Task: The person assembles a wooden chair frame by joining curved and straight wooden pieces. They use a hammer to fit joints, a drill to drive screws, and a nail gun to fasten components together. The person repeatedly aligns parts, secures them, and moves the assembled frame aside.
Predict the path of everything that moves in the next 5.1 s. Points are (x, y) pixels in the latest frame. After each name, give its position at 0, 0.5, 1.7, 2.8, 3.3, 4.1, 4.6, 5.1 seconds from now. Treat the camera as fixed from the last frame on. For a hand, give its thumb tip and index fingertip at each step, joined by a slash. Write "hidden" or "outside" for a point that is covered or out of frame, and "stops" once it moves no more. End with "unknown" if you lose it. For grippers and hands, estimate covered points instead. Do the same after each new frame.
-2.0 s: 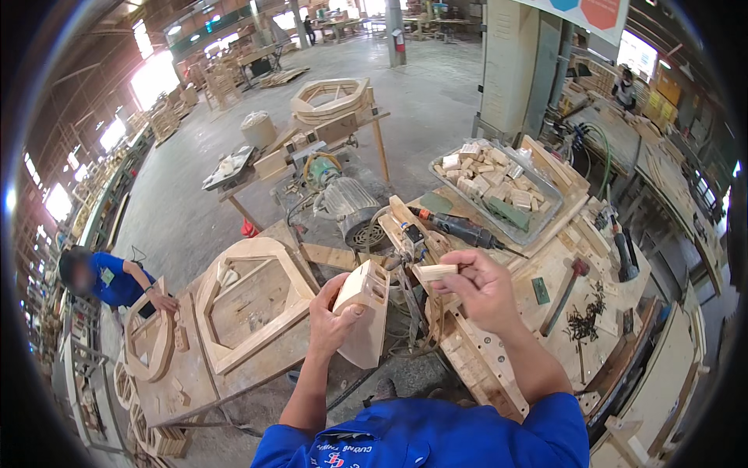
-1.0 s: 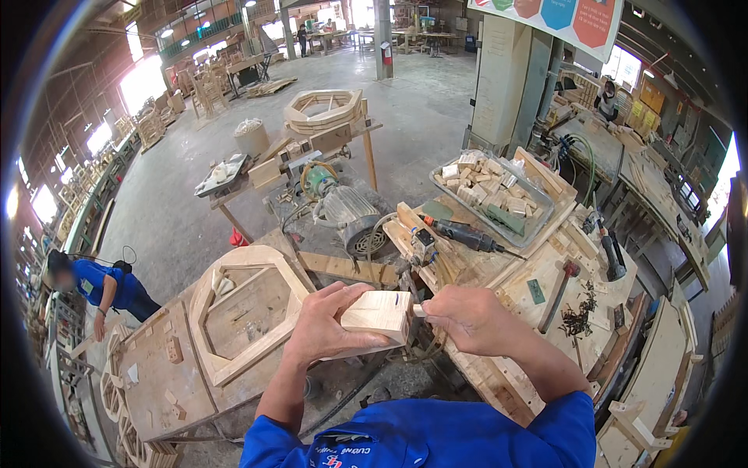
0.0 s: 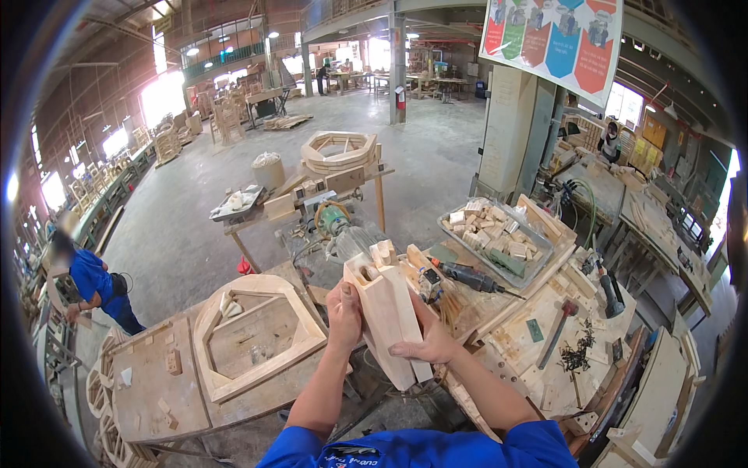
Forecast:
small wooden tenon: (382, 252) (388, 262) (375, 304) hidden hidden hidden hidden hidden
curved wooden segment: (374, 322) (350, 327) (322, 336) (378, 331) (547, 257) (607, 337) (606, 350) (607, 351)
curved wooden segment: (397, 322) (432, 290) (428, 326) (490, 358) (569, 379) (570, 390) (574, 404) (577, 402)
left hand: (345, 286)/(369, 274) (337, 286)/(344, 289) (339, 303)/(336, 295) (427, 316)/(411, 307) (573, 294)/(578, 272) (578, 381)/(576, 373) (582, 395)/(578, 387) (579, 397)/(577, 388)
right hand: (392, 352)/(400, 288) (434, 331)/(469, 273) (457, 363)/(472, 303) (503, 352)/(521, 339) (596, 360)/(584, 359) (552, 436)/(551, 429) outside (643, 450)/(633, 463)

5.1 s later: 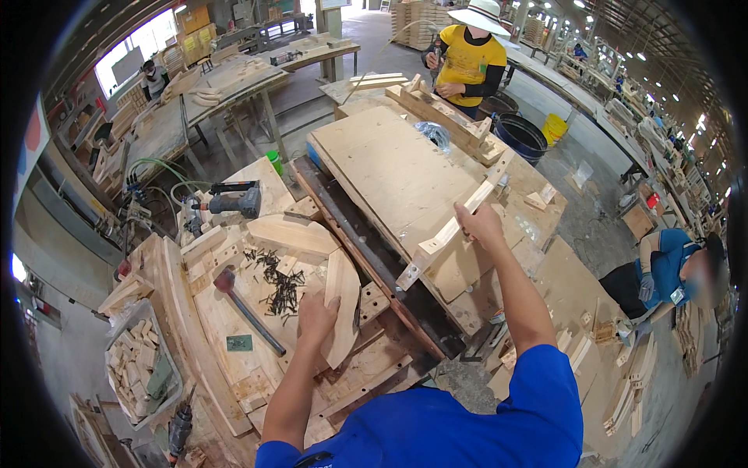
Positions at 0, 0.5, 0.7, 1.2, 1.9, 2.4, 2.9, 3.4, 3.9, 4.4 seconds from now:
long wooden rail with corner braces: (458, 225) (454, 221) (355, 200) (220, 330) (216, 330) (204, 339) stops
straight mitered wooden piece: (524, 334) (524, 334) (524, 334) (524, 334) (524, 334) (524, 334) (524, 334) (525, 339) (451, 355) (262, 333)
straight mitered wooden piece: (532, 339) (532, 339) (532, 339) (532, 339) (532, 339) (532, 339) (532, 339) (531, 342) (463, 353) (266, 321)
left hand: (336, 298)/(324, 294) (293, 346)/(284, 337) (280, 384)/(272, 377) (264, 430)/(257, 423) (274, 413)/(266, 406) (278, 399)/(275, 390) (350, 370)/(349, 358) (376, 391)/(375, 376) (434, 361)/(466, 339) (280, 362)/(265, 336)
right hand: (457, 207)/(467, 218) (467, 220)/(455, 210) (398, 205)/(392, 192) (211, 316)/(220, 319) (207, 327)/(215, 322) (324, 403)/(328, 408) (534, 349)/(540, 354) (527, 346)/(523, 346) (485, 360)/(464, 338) (301, 367)/(297, 342)

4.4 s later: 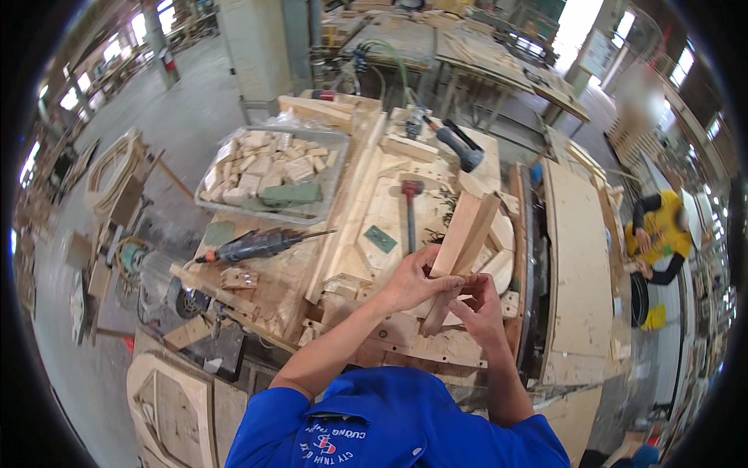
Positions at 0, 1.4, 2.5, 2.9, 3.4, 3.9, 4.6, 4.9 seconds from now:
straight mitered wooden piece: (455, 252) (294, 233) (373, 300) (375, 300) (372, 298) stops
straight mitered wooden piece: (472, 248) (396, 286) (425, 162) (423, 155) stops
left hand: (461, 283)/(454, 256) (296, 244)/(311, 234) (367, 306)/(366, 300) (370, 306)/(368, 298) (387, 313)/(391, 321) (398, 319)/(393, 313) (389, 310)/(395, 292) (388, 310)/(394, 294)
right hand: (453, 300)/(465, 282) (430, 312)/(416, 291) (438, 162)/(434, 155) (446, 180)/(444, 172) (413, 315)/(409, 294) (409, 309)/(406, 290) stops

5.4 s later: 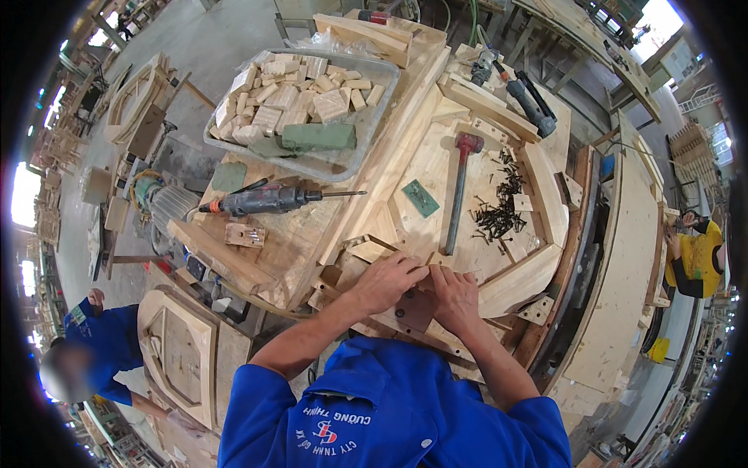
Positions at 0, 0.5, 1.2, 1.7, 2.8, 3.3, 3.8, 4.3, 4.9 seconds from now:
left hand: (411, 286)/(423, 272) (414, 287)/(420, 272) (413, 286)/(419, 272) (413, 286)/(417, 269) (408, 160)/(421, 142) (411, 162)/(424, 143) (410, 164)/(421, 144) stops
right hand: (434, 292)/(433, 270) (431, 297)/(434, 270) (478, 319)/(475, 288) (483, 279)/(482, 252) (500, 130)/(503, 121) (493, 126)/(498, 116) (498, 131)/(496, 113) (488, 126)/(489, 116) (487, 125)/(488, 114)

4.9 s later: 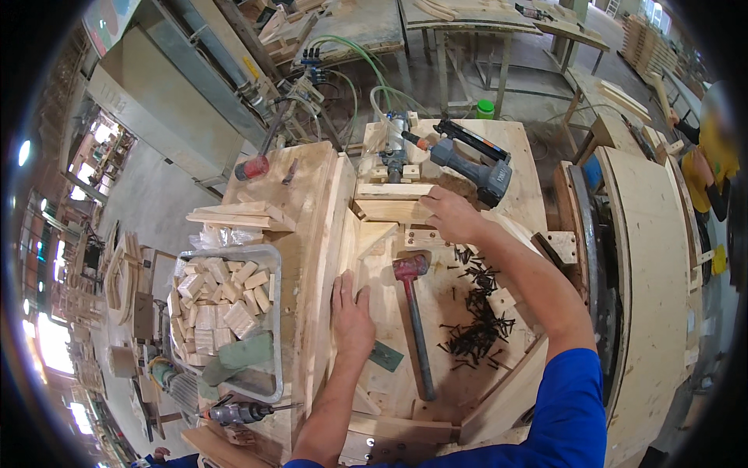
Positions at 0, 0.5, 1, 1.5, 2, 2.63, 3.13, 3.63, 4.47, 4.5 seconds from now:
curved wooden segment: (517, 236) (517, 236) (517, 236) (521, 278) (523, 272) (514, 270) (520, 255) stops
left hand: (362, 309)/(366, 289) (360, 310)/(363, 292) (411, 234)/(413, 215) (430, 222)/(432, 206) (431, 222)/(432, 207) (430, 226)/(428, 210) (352, 463)/(351, 450) (203, 453)/(200, 438) (206, 461)/(207, 440) (206, 461)/(207, 441)
right hand: (428, 221)/(424, 205) (428, 223)/(422, 209) (432, 223)/(423, 212) (483, 241)/(483, 212) (504, 257)/(514, 223) (494, 255)/(505, 228) (428, 436)/(430, 413) outside/(408, 451) outside/(402, 456) outside/(403, 456)

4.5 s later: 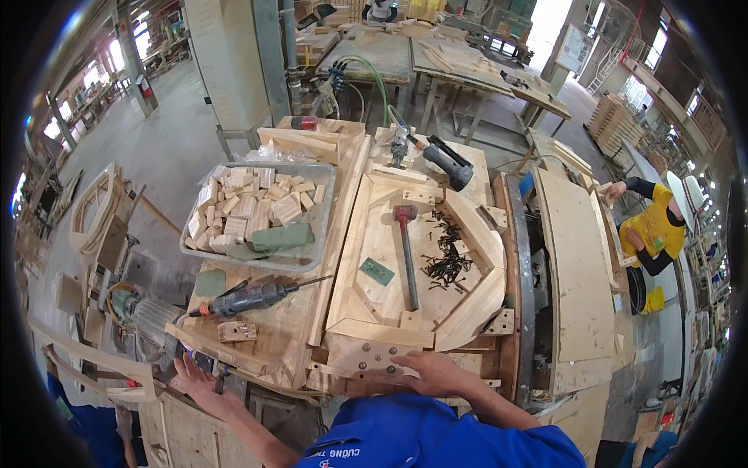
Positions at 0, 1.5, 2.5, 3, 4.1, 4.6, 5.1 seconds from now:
flat green rectangular shim: (376, 271) (376, 271) (376, 271) (371, 264) (495, 215) (488, 211) (486, 210)
left hand: (175, 377)/(176, 358) (185, 370)/(185, 355) (183, 370)/(182, 359) (184, 369)/(179, 359) (198, 379)/(180, 369) (191, 377)/(185, 369) (189, 372)/(185, 361)
right hand: (401, 379)/(395, 360) (407, 310)/(410, 293) (401, 339)/(403, 322) (373, 277)/(381, 267) (503, 214)/(508, 212) (493, 207)/(495, 204) (488, 207)/(491, 205)

